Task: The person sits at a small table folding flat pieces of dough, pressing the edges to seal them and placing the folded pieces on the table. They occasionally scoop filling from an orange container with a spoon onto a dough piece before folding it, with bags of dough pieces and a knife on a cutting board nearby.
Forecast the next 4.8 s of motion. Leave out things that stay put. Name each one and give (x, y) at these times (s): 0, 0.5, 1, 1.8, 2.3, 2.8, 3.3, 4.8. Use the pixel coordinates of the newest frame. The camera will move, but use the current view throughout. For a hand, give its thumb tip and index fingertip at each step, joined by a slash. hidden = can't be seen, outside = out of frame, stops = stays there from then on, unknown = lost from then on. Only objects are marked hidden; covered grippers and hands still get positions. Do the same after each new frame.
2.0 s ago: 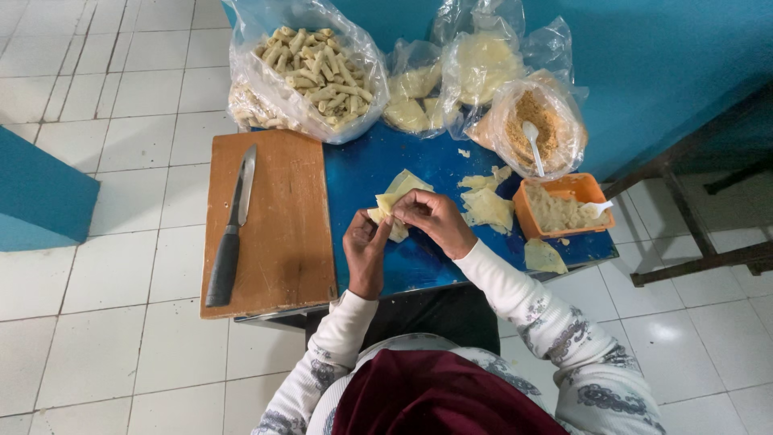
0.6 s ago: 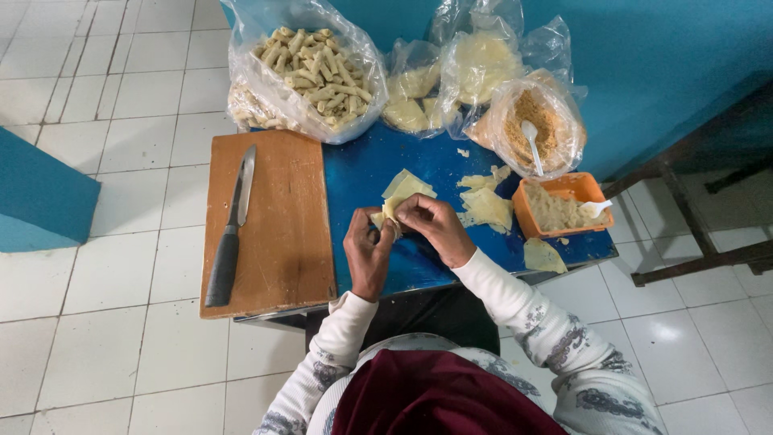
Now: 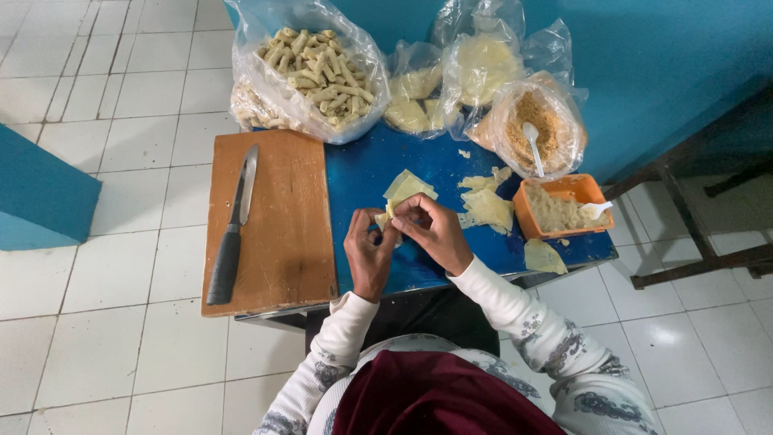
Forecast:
stack of pale yellow dough wrappers: (388, 217) (386, 220) (386, 220) (386, 221) (378, 220) (372, 218) (382, 215) (389, 226)
left hand: (393, 220)/(387, 217) (390, 220)/(385, 219) (390, 221)/(387, 220) (396, 221)/(388, 218) (361, 218)/(369, 215) (356, 218)/(361, 215) (367, 218)/(374, 212) (401, 223)/(391, 216)
right hand: (399, 219)/(402, 215) (397, 224)/(401, 220) (405, 216)/(396, 217) (402, 219)/(398, 220) (442, 187)/(436, 186) (417, 212)/(414, 200) (396, 222)/(399, 205) (412, 219)/(407, 217)

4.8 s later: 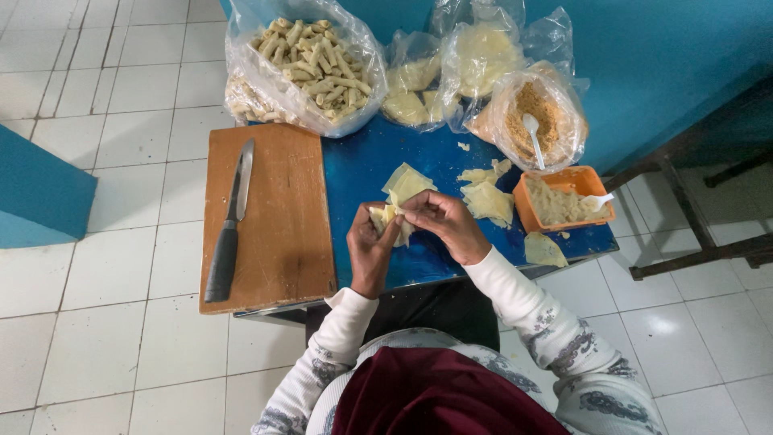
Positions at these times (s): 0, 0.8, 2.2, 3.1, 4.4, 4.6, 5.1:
stack of pale yellow dough wrappers: (388, 220) (390, 225) (371, 220) (373, 219) (368, 223) (371, 219) (384, 211)
left hand: (400, 217)/(390, 210) (400, 219)/(391, 214) (357, 214)/(358, 215) (361, 213)/(359, 213) (348, 211)/(350, 215) (349, 213)/(352, 214) (373, 220)/(368, 202)
right hand: (411, 213)/(406, 211) (413, 210)/(408, 214) (418, 212)/(413, 205) (412, 219)/(409, 206) (426, 218)/(420, 211) (430, 225)/(422, 216) (410, 223)/(408, 209)

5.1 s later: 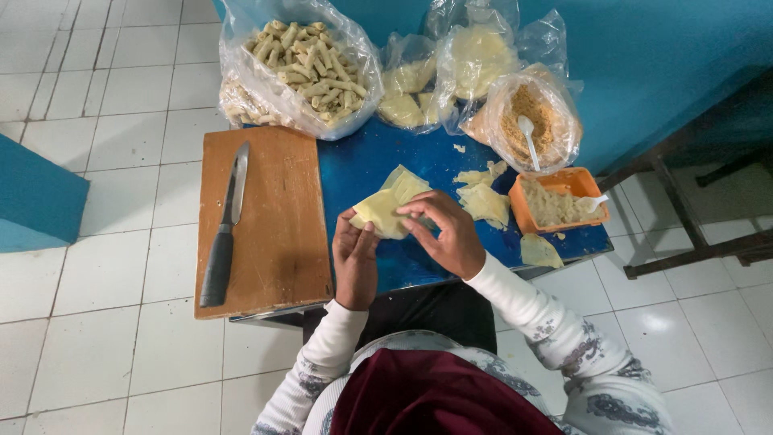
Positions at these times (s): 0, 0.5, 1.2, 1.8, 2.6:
stack of pale yellow dough wrappers: (380, 214) (381, 217) (379, 224) (369, 216) (382, 230)
thin pale dough wrapper: hidden hidden (409, 205) (412, 203) (410, 185)
left hand: (369, 223)/(364, 204) (380, 224)/(377, 216) (360, 221)/(366, 217) (351, 221)/(358, 213) (367, 224)/(368, 228)
right hand: (407, 225)/(404, 211) (384, 230)/(394, 219) (431, 203)/(422, 201) (420, 230)/(421, 225) (410, 207)/(409, 208)

